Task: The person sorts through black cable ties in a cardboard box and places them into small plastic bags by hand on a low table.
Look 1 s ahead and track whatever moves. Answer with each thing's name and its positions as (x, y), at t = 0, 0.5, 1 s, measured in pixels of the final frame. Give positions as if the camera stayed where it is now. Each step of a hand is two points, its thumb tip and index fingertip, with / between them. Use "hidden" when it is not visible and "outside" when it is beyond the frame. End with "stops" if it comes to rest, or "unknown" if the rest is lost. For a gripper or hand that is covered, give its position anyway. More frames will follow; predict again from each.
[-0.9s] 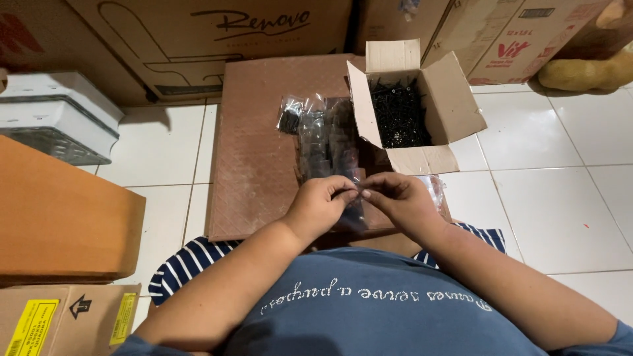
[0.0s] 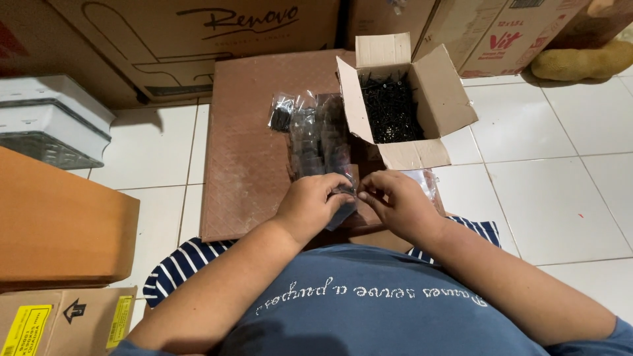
left hand: (349, 194)/(350, 186) (341, 193)/(343, 188) (363, 232)/(362, 187)
right hand: (362, 196)/(362, 192) (370, 187)/(367, 186) (356, 211)/(357, 214)

